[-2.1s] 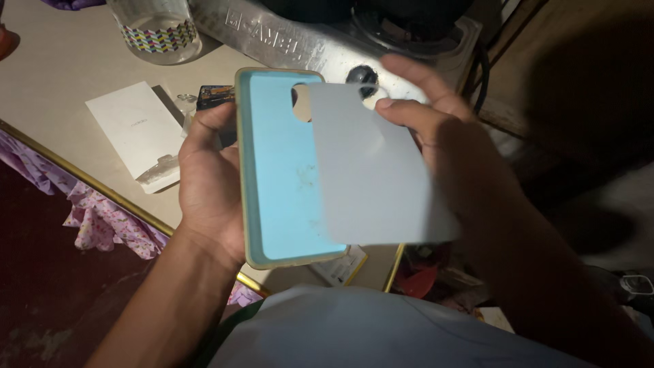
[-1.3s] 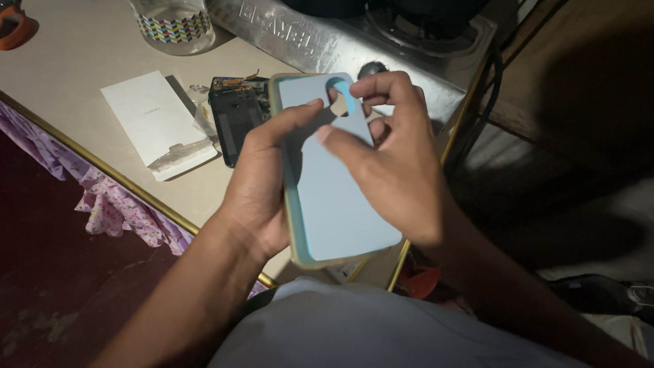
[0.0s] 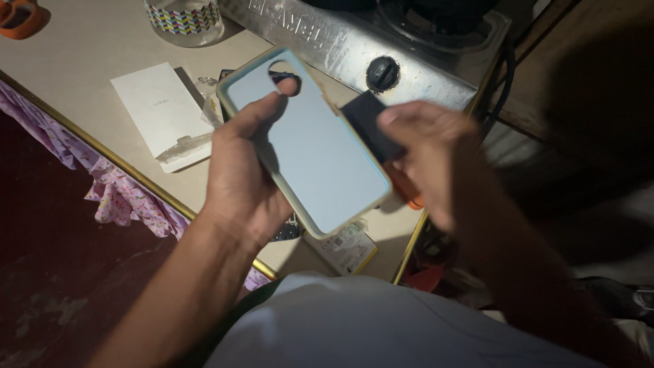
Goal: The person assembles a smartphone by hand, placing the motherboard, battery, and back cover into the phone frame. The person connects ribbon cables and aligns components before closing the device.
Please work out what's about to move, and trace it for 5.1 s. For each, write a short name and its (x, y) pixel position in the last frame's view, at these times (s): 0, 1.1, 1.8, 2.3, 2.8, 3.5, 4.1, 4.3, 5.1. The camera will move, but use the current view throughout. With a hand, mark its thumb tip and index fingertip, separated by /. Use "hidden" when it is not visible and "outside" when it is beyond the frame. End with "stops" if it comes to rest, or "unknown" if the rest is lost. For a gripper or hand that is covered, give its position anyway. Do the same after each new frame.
light blue phone case: (304, 143) (356, 126) (336, 128) (337, 144) stops
pale gray phone back panel: (306, 145) (351, 132) (327, 132) (330, 140) stops
black rectangular pad: (372, 127) (345, 131) (315, 133) stops
blue pry tool: hidden (360, 200) (360, 200) (349, 199) (362, 207) (354, 200) (349, 195) (348, 194) (343, 197)
phone frame with orange ribbon cables: (286, 227) (286, 227) (286, 227) (286, 227) (286, 227) (236, 192) (237, 194) (236, 187) (211, 209)
motherboard with copper shield: hidden (315, 190) (315, 190) (315, 190) (315, 187) (302, 204) stops
left hand: (273, 92)/(301, 82) (261, 139)/(243, 131) (274, 194)/(207, 169) (270, 181)/(211, 149) (318, 207)/(283, 184) (213, 199)/(194, 191) (252, 140)/(200, 126) (222, 181)/(166, 183) (186, 237)/(194, 229)
right hand: (384, 122)/(382, 124) (363, 137)/(360, 132) (336, 134)/(337, 115) (349, 201)/(343, 193) (357, 214)/(354, 200) (348, 204)/(349, 190) (347, 200)/(349, 185) (349, 198)/(352, 180) (347, 189)/(349, 172)

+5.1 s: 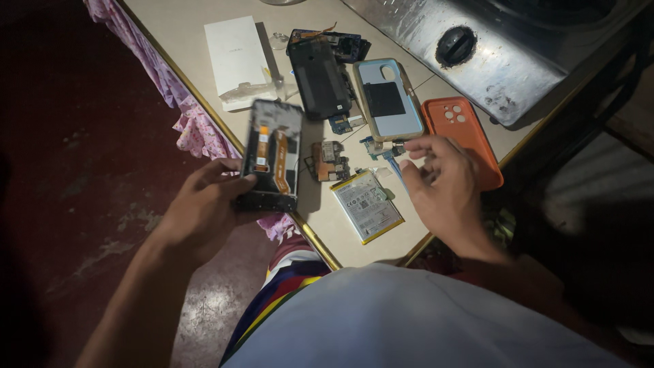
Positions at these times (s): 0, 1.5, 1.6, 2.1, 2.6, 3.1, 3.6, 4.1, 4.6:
blue pry tool: (394, 166) (400, 181) stops
phone frame with orange ribbon cables: (272, 155) (308, 104) (316, 107) (339, 90) (350, 81) (342, 71) (352, 67) (373, 82) (370, 89)
motherboard with copper shield: (329, 162) (388, 33) (392, 33) (383, 9) outside outside hidden hidden hidden
left hand: (247, 174)/(255, 171) (285, 116)/(291, 99) (298, 122)/(297, 101) (352, 146)/(317, 73) (351, 125)/(328, 60) (341, 117)/(310, 51) (346, 114)/(324, 53) (361, 66)/(350, 46) (355, 43)/(361, 17)
right hand: (403, 164)/(409, 147) (398, 28)/(399, 17) (406, 15)/(396, 15) (394, 0)/outside outside outside outside outside (389, 21)/(393, 13)

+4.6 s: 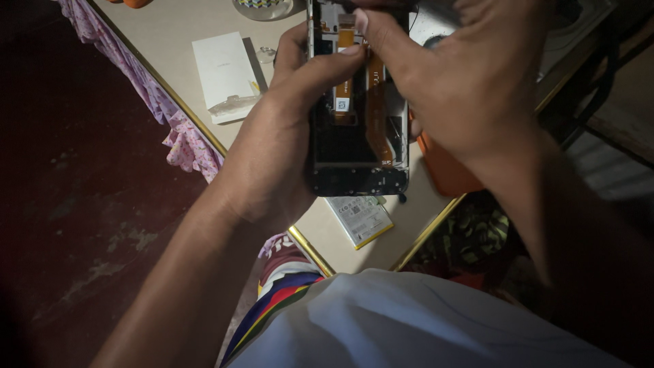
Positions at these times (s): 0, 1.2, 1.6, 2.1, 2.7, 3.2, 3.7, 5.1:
phone frame with orange ribbon cables: (359, 94) (348, 109) (340, 107) (334, 109) (352, 117) stops
motherboard with copper shield: hidden (322, 35) (315, 35) (306, 40) (335, 42) (345, 42) (350, 45) (356, 40)
left hand: (343, 52)/(349, 27) (310, 49)/(317, 58) (309, 48)/(313, 54) (300, 53)/(305, 51) (322, 57)/(322, 43) (337, 60)/(301, 49) (346, 59)/(342, 57) (351, 59)/(357, 40)
right hand: (375, 31)/(378, 24) (407, 79)/(410, 54) (374, 133)/(396, 109) (394, 141)/(397, 128) (403, 89)/(403, 101) (393, 90)/(400, 78) (401, 75)/(395, 85) (393, 85)/(404, 87)

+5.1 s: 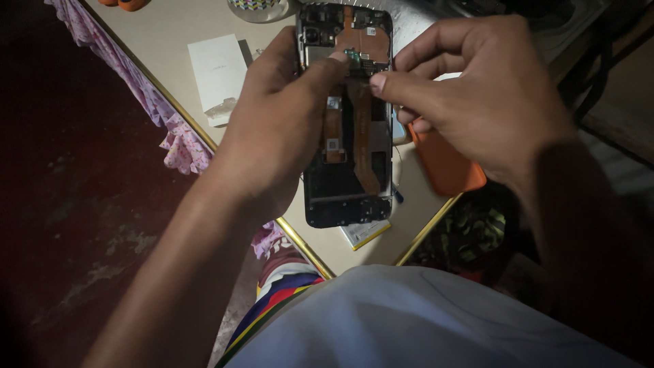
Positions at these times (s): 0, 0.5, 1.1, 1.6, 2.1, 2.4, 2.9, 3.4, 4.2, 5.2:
phone frame with orange ribbon cables: (347, 116) (342, 113) (337, 109) (338, 107) (338, 104) (339, 103) (335, 104) (334, 101) (321, 87) (321, 76)
motherboard with copper shield: (346, 40) (347, 40) (321, 32) (318, 31) (316, 26) (317, 25) (311, 27) (308, 20) (287, 14) (289, 3)
left hand: (342, 58)/(348, 40) (347, 59)/(343, 47) (314, 45)/(319, 36) (307, 48)/(317, 41) (304, 46)/(314, 37) (304, 43)/(316, 35) (303, 40)/(313, 30) (297, 37)/(308, 31) (269, 26)/(299, 29) (268, 4)/(288, 4)
right hand: (385, 84)/(397, 85) (392, 89)/(393, 95) (392, 128)/(396, 119) (405, 106)/(394, 90) (417, 98)/(395, 74) (412, 98)/(392, 70) (397, 100)/(385, 92) (399, 98)/(390, 92) (404, 101)/(381, 89) (419, 118)/(389, 93)

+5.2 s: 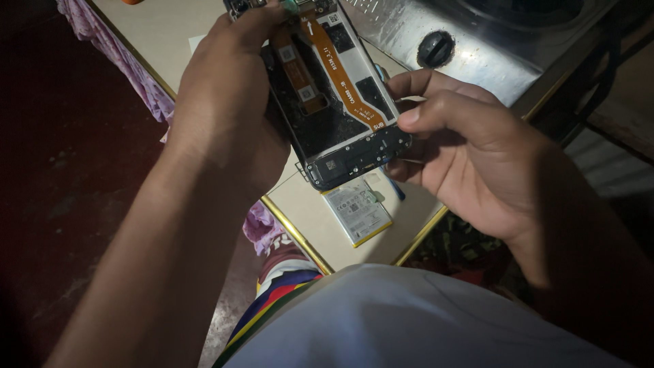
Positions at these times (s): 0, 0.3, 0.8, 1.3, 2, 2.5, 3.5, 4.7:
phone frame with orange ribbon cables: (319, 77) (326, 79) (332, 86) (345, 89) (342, 91) (339, 97) stops
motherboard with copper shield: (286, 4) (296, 4) (311, 7) (327, 9) hidden hidden (347, 17) (325, 16)
left hand: (265, 5)/(286, 4) (276, 1)/outside outside/(325, 6) outside (338, 3)/outside (349, 13)/outside (398, 59)/(368, 31) (367, 31)/(323, 6)
right hand: (417, 117)/(387, 93) (416, 124)/(379, 107) (415, 97)/(395, 98) (410, 45)/(397, 23) (394, 45)/(397, 30) (396, 42)/(396, 31) (415, 31)/(442, 42) (407, 73)/(393, 38)

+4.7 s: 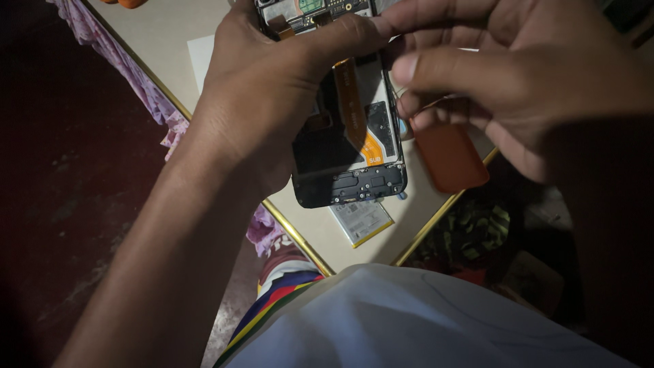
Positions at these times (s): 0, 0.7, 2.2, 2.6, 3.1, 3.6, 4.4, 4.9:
phone frame with orange ribbon cables: (337, 96) (342, 98) (339, 97) (336, 98) (316, 90) (316, 94) (311, 86) (307, 77)
motherboard with copper shield: (319, 8) (331, 11) (326, 9) (329, 11) (296, 10) (291, 9) (281, 5) (273, 1)
left hand: (361, 24)/outside (391, 35)/(366, 16) (381, 35)/(348, 9) (388, 46)/(362, 15) (345, 30)/(314, 8) (343, 30)/(307, 14) (336, 16)/(317, 13) (331, 10)/outside
right hand: (404, 66)/(389, 30) (403, 85)/(398, 38) (403, 104)/(398, 78) (403, 116)/(390, 76) (390, 139)/(371, 70) (394, 145)/(370, 62) (394, 128)/(377, 95) (380, 127)/(361, 115)

